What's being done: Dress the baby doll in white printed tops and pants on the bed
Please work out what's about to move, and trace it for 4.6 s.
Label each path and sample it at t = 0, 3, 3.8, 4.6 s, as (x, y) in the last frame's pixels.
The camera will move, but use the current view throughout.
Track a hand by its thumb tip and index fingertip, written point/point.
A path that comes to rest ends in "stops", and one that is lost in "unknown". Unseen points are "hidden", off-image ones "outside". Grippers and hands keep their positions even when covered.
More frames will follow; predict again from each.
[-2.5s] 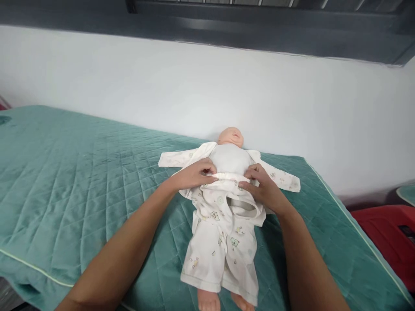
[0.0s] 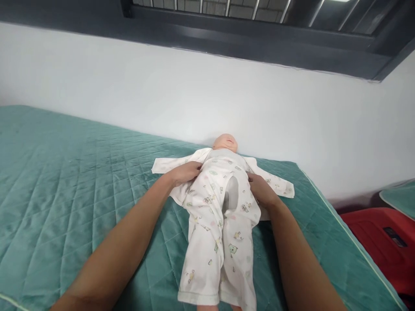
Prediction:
right hand: (241, 184)/(235, 181) (237, 176)/(232, 169) (243, 165)/(243, 165) (228, 162)/(233, 168)

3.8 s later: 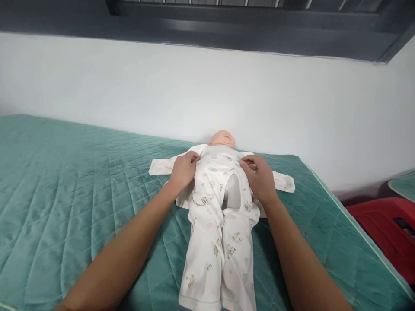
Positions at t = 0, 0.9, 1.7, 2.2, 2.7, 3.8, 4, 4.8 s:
white printed baby pants: (219, 219) (217, 219) (215, 218) (215, 214) (217, 210) (218, 214) (218, 215) (218, 224)
left hand: (199, 158)/(202, 161) (210, 155)/(205, 156) (209, 154)/(217, 149) (185, 196)/(193, 185) (184, 294)/(194, 280) outside/(231, 301) (225, 308)/(233, 303) outside/(199, 302)
right hand: (242, 161)/(242, 161) (226, 159)/(232, 165) (231, 156)/(224, 152) (244, 206)/(244, 185) (216, 296)/(206, 288) outside/(240, 301) outside outside

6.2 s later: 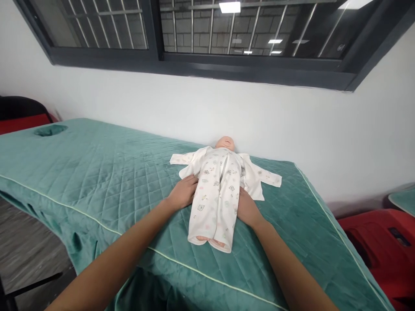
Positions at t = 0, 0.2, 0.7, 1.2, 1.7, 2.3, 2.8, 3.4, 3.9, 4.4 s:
white printed baby pants: (217, 194) (217, 193) (224, 188) (223, 187) (222, 190) (219, 194) stops
left hand: (202, 191)/(204, 189) (206, 193)/(208, 190) (219, 192)/(219, 183) (217, 187)/(217, 185) (201, 196)/(208, 196) (189, 173)/(185, 174) (186, 171)/(186, 173) (183, 169)/(186, 168) (183, 168)/(185, 170) (187, 160)/(186, 167)
right hand: (228, 198)/(222, 192) (229, 196)/(224, 193) (231, 194)/(230, 185) (233, 195)/(230, 191) (234, 200)/(232, 198) (261, 192)/(260, 189) (259, 186)/(261, 189) (270, 185)/(269, 183) (273, 187)/(276, 188) (260, 185)/(264, 186)

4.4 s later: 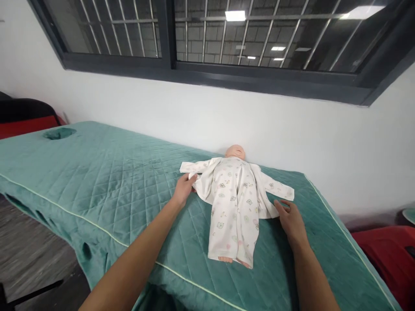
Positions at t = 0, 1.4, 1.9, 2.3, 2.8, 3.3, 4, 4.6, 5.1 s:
white printed long-sleeved baby top: (207, 177) (227, 183) (228, 182) (231, 183) stops
left hand: (199, 172)/(197, 179) (228, 156)/(230, 158) (230, 158)/(230, 160) (235, 156)/(235, 157) (238, 159)/(238, 160) (236, 159)/(239, 161) (237, 164)/(239, 158) (235, 163)/(238, 158) (233, 159)/(237, 159)
right hand: (274, 200)/(277, 200) (249, 159)/(248, 169) (245, 159)/(246, 163) (242, 157)/(241, 158) (242, 160)/(239, 160) (238, 162)/(240, 162) (237, 164)/(240, 161) (237, 166)/(239, 161) (242, 162)/(242, 163)

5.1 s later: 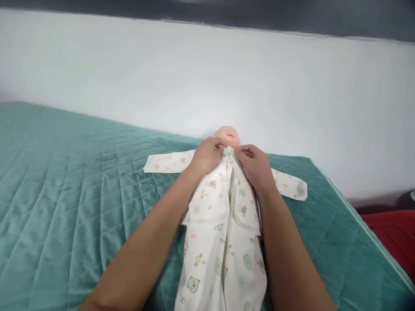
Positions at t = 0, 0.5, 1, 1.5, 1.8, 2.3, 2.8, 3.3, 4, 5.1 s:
left hand: (222, 147)/(228, 146) (222, 154)/(234, 151) (221, 153)/(232, 149) (226, 162)/(228, 164) (229, 159)/(230, 163) (228, 160)/(231, 161) (228, 159)/(230, 161) (225, 165)/(231, 160) (224, 161)/(227, 161) (229, 186)/(228, 188)
right hand: (236, 151)/(236, 152) (231, 156)/(229, 148) (228, 159)/(218, 156) (229, 165)/(236, 166) (236, 161)/(237, 166) (237, 164)/(237, 165) (235, 162)/(232, 162) (226, 167)/(230, 160) (226, 175)/(234, 170) (239, 189)/(240, 193)

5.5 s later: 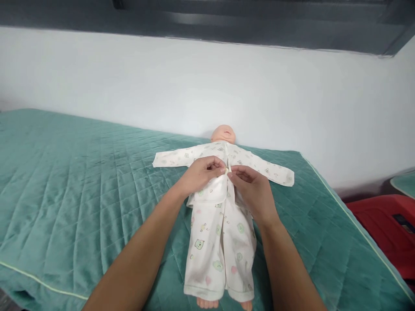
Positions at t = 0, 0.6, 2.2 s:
left hand: (226, 169)/(225, 171) (230, 171)/(228, 168) (180, 164)/(183, 150)
right hand: (229, 173)/(228, 170) (223, 179)/(226, 169) (253, 170)/(257, 161)

